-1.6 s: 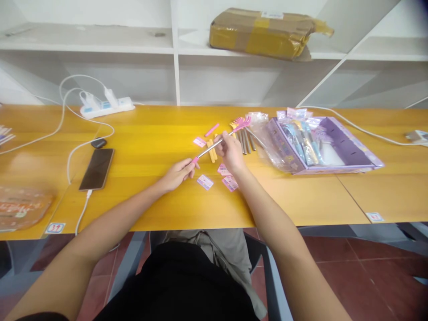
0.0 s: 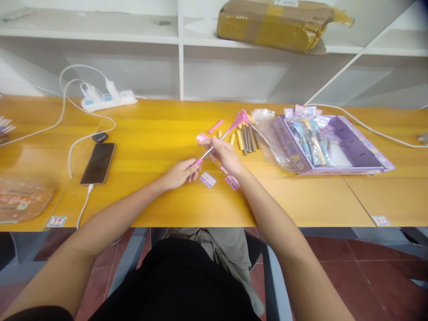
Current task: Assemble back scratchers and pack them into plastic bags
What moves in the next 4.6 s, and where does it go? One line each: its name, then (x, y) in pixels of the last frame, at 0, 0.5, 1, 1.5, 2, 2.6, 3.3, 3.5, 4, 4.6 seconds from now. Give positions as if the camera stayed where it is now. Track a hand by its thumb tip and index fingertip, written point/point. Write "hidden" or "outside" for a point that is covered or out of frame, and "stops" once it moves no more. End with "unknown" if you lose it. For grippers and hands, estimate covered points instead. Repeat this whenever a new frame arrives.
pink-claw telescopic back scratcher: (223, 138) (217, 142) (213, 144) (217, 150) (213, 153) (211, 154) (210, 154) (210, 155) (209, 156) (202, 149)
right hand: (214, 138)/(199, 148) (204, 148)/(190, 153) (230, 129)/(214, 137) (228, 128)/(218, 142) (221, 133)/(213, 147) (218, 135)/(212, 150) (217, 137)/(208, 153) (216, 138)/(207, 153) (214, 139)/(207, 155) (217, 133)/(205, 140)

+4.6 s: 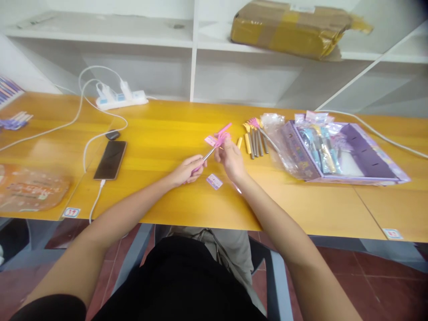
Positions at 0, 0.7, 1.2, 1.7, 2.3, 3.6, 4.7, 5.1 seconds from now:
pink-claw telescopic back scratcher: (212, 150) (219, 171) (232, 183) (233, 188) (241, 186) (211, 200) (223, 180) (226, 196)
pink handle grip: (199, 167) (200, 170) (138, 166) (135, 170) (138, 171) hidden hidden (128, 179)
left hand: (207, 159)/(205, 167) (200, 174)/(196, 173) (133, 162)/(130, 167) (133, 168)/(129, 174) (136, 171)/(131, 178) (188, 196)/(188, 198) (141, 169)/(141, 175) (126, 176)/(124, 183)
right hand: (228, 135)/(215, 142) (231, 175)/(230, 175) (329, 194)/(327, 198) (346, 210)/(336, 205) (361, 210)/(350, 201) (234, 209)/(217, 197) (325, 204)/(305, 193) (347, 220)/(333, 208)

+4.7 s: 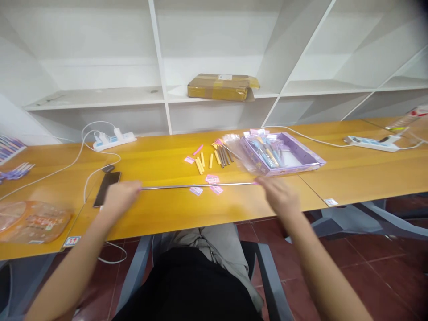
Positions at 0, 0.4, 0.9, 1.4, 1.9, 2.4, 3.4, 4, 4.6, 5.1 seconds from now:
pink-claw telescopic back scratcher: (199, 185) (205, 198) (209, 198) (216, 197) (201, 194) (197, 201) (197, 202) (209, 204) (215, 208) (221, 190)
pink handle grip: hidden (127, 201) (129, 200) (141, 200) hidden hidden hidden (135, 205) (143, 207) (148, 194)
left hand: (137, 190)/(137, 195) (125, 198)/(124, 205) (127, 199)/(124, 205) (138, 199)/(136, 204) (181, 196)/(181, 199) (181, 203)/(181, 207) (182, 204)/(182, 208) (131, 204)/(130, 211) (141, 206)/(139, 211) (147, 193)/(146, 198)
right hand: (266, 187)/(252, 183) (288, 197)/(276, 191) (289, 197)/(288, 196) (285, 193)/(285, 195) (219, 190)/(216, 192) (207, 199)/(206, 204) (206, 200)/(207, 204) (283, 203)/(281, 205) (287, 210)/(286, 212) (291, 186)/(289, 189)

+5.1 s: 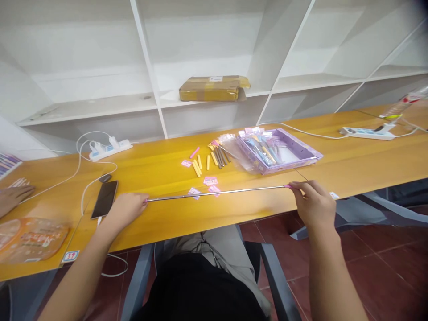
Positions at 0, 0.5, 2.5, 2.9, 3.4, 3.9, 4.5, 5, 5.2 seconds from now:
pink-claw telescopic back scratcher: (219, 193) (195, 177) (182, 165) (191, 168) (213, 151) (192, 171) (190, 176) (183, 173) (176, 168)
pink handle grip: (146, 202) (183, 186) hidden (186, 178) (216, 169) (203, 175) (199, 178) (197, 176) (193, 169)
clear plastic bag: hidden hidden (166, 169) (173, 172) (153, 169) (151, 169) (161, 170) (157, 168) (153, 168)
left hand: (145, 201)/(144, 206) (188, 188)/(183, 192) (187, 179)/(185, 180) (191, 184)/(190, 187) (168, 169)/(170, 172) (163, 167)/(164, 172) (174, 171)/(174, 172) (172, 170)/(171, 171) (164, 167)/(163, 169)
right hand: (289, 184)/(288, 186) (201, 170)/(202, 172) (192, 175)/(183, 174) (187, 175)/(186, 174) (212, 153)/(210, 154) (197, 173)/(197, 176) (195, 178)/(193, 171) (196, 175)/(195, 172) (199, 170)/(199, 167)

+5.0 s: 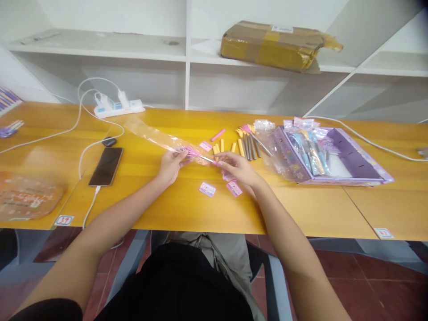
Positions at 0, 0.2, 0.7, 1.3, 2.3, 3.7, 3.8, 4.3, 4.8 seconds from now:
pink-claw telescopic back scratcher: (201, 157) (192, 148) (186, 149) (172, 153) (177, 150) (177, 151) (177, 150) (180, 150) (182, 146)
pink handle grip: (217, 164) (215, 154) (212, 156) (197, 162) (196, 165) stops
clear plastic bag: (170, 144) (164, 142) (175, 146) (180, 155) (182, 153) (178, 152) (178, 151) (179, 148) (181, 144)
left hand: (189, 150)/(185, 151) (179, 143)/(176, 146) (184, 147)/(181, 149) (199, 162)/(197, 162) (200, 163)/(198, 160) (209, 176)/(202, 163) (209, 176)/(203, 165) (208, 179)/(205, 169) (209, 178)/(205, 164)
right hand: (217, 163)/(215, 158) (223, 158)/(221, 154) (225, 163)/(225, 156) (209, 169)/(209, 165) (213, 173)/(214, 172) (207, 167)/(209, 168) (207, 167)/(210, 167) (205, 173)/(208, 170) (206, 171)/(206, 171)

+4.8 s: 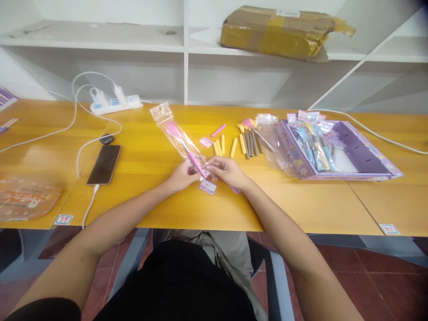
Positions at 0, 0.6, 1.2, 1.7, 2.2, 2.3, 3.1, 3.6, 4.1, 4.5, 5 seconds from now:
pink-claw telescopic back scratcher: (181, 143) (180, 165) (188, 195) (193, 204) (195, 205) (195, 205) (195, 205) (195, 203) (195, 202) (195, 202) (196, 205)
pink handle grip: (197, 165) (192, 190) (189, 227) (187, 238) stops
clear plastic bag: (179, 141) (180, 166) (188, 204) (190, 216) (192, 218) (192, 218) (192, 216) stops
pink and purple label card: (208, 186) (207, 182) (207, 179) (205, 163) (208, 160) (208, 159) (204, 165) (203, 165) (203, 163) (201, 166) (203, 169)
left hand: (208, 175)/(205, 161) (169, 138)/(172, 142) (191, 151)/(191, 162) (205, 169)/(205, 168) (208, 178)/(206, 172) (208, 178)/(206, 172) (206, 176)/(207, 169) (206, 172)/(207, 166) (207, 169)/(208, 164) (206, 168)/(205, 168) (207, 170)/(208, 168)
right hand: (205, 168)/(206, 168) (200, 197)/(202, 195) (209, 181)/(214, 177) (206, 168)/(209, 158) (208, 163)/(210, 155) (208, 163)/(211, 155) (209, 167)/(204, 160) (213, 164)/(203, 162) (212, 159)/(211, 159) (210, 165)/(204, 164) (210, 161)/(209, 155)

